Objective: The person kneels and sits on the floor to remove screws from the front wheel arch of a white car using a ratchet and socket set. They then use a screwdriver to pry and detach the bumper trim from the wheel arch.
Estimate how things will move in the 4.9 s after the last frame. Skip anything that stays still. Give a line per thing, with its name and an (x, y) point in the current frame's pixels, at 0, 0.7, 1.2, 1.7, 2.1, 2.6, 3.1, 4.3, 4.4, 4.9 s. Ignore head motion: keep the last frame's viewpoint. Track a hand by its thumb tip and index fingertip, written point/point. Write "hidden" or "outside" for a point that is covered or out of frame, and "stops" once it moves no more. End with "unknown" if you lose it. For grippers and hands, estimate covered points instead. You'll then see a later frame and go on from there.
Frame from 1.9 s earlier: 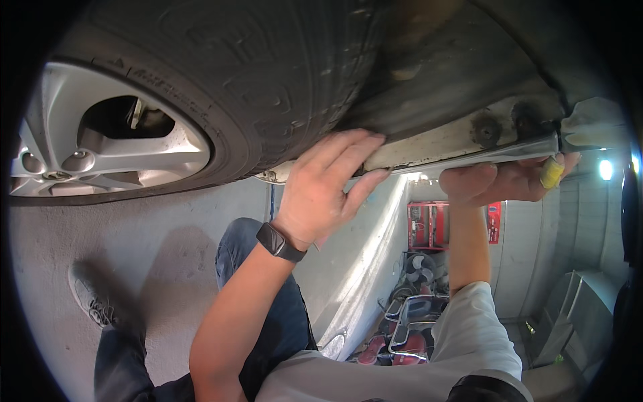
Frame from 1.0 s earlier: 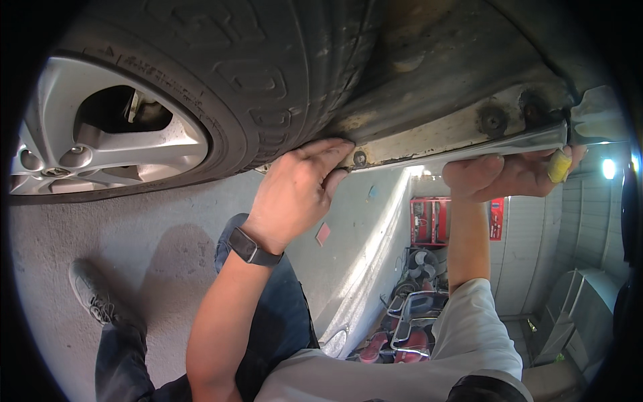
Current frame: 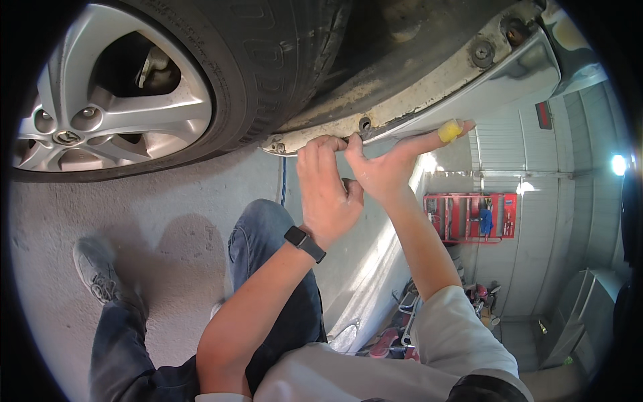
left hand: (346, 175)/(343, 146) (385, 131)/(387, 73) (402, 127)/(421, 61) (411, 123)/(420, 79) (416, 117)/(422, 84) (408, 117)/(418, 82) (408, 119)/(432, 72) (481, 100)/outside (482, 99)/outside (417, 148)/(409, 30)
right hand: (348, 139)/(438, 121) (349, 133)/(453, 121) (358, 128)/(449, 113) (357, 138)/(413, 103) (379, 163)/(428, 128) (397, 135)/(466, 114) (381, 131)/(440, 123) (381, 137)/(391, 117) (379, 136)/(381, 117) (355, 113)/(378, 111)

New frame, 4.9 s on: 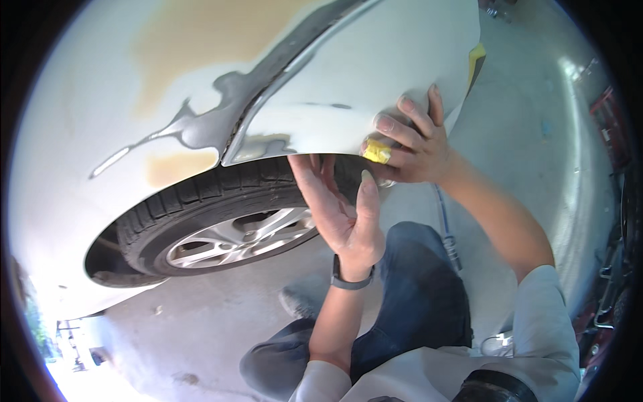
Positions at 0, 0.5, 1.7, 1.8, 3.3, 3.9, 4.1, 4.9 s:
left hand: (373, 181)/(287, 141) (391, 219)/(355, 166) (163, 167)/(159, 176) (155, 157)/(154, 167) (301, 39)/outside unknown
right hand: (370, 154)/(370, 150) (365, 160)/(362, 137) (361, 146)/(360, 148) (359, 148)/(357, 149) (352, 170)/(396, 148) (349, 170)/(360, 153) (346, 175)/(373, 151) (359, 158)/(361, 156)

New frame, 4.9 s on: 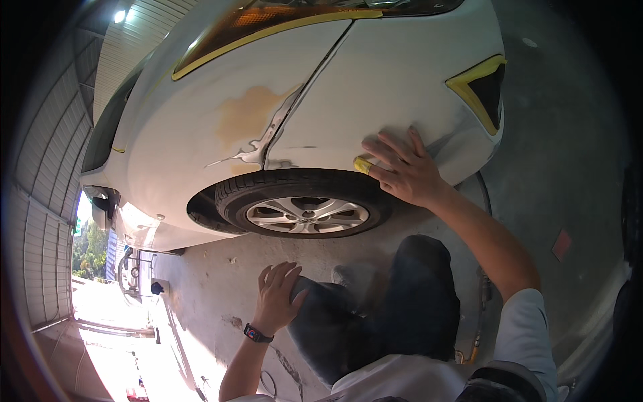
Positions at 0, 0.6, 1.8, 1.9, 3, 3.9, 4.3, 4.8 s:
left hand: (305, 292)/(301, 269) (314, 267)/(319, 260) (306, 269)/(313, 262) (307, 268)/(314, 262) (320, 264)/(324, 253) (319, 260)/(324, 255) (333, 247)/(337, 244) (337, 246)/(341, 243)
right hand: (381, 171)/(373, 169) (383, 174)/(372, 172) (487, 308)/(486, 295) (486, 315)/(485, 302) (474, 338)/(477, 326) (465, 356)/(469, 352) (444, 374)/(449, 371) (452, 374)/(468, 370)

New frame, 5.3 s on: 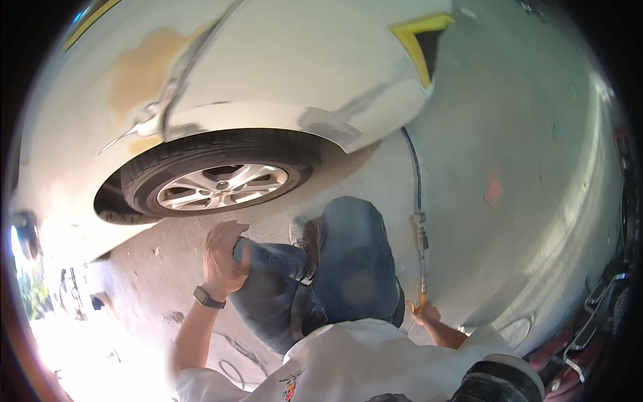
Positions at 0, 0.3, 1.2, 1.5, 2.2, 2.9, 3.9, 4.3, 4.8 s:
left hand: (244, 243)/(245, 226) (211, 190)/(198, 166) (221, 138)/(211, 120) (216, 139)/(212, 121) (252, 122)/(250, 113) (246, 105)/(256, 103) (239, 95)/(261, 101) (241, 93)/(260, 94) (243, 98)/(259, 98)
right hand: (415, 312)/(426, 309) (420, 301)/(433, 296) (436, 144)/(450, 120) (176, 39)/outside (149, 62)/(121, 11) (163, 41)/outside (156, 54)/outside (152, 58)/outside (173, 39)/outside

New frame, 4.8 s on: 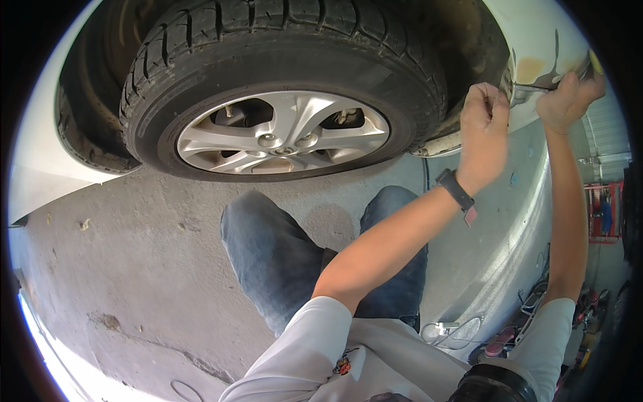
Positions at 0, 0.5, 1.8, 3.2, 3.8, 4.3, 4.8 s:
left hand: (499, 94)/(500, 102) (484, 85)/(499, 97) (504, 120)/(493, 91) (425, 214)/(427, 194) (435, 258)/(442, 242) (461, 308)/(467, 297) (495, 253)/(492, 238)

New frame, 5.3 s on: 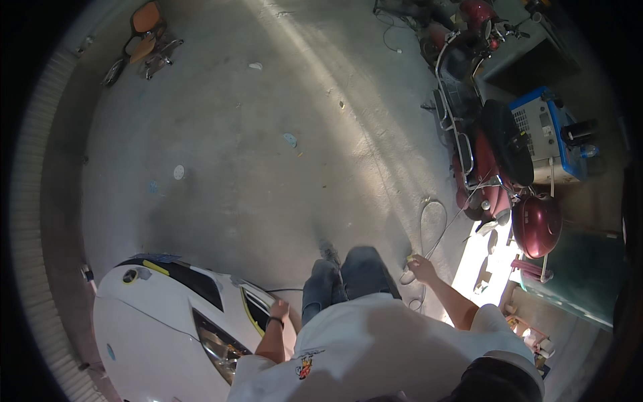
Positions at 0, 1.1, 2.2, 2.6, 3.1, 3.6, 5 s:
flat black rectangular case: hidden outside outside outside outside outside (387, 244)
left hand: (290, 305)/(286, 308) (238, 54)/(236, 58) outside outside outside outside (401, 245)/(393, 240)

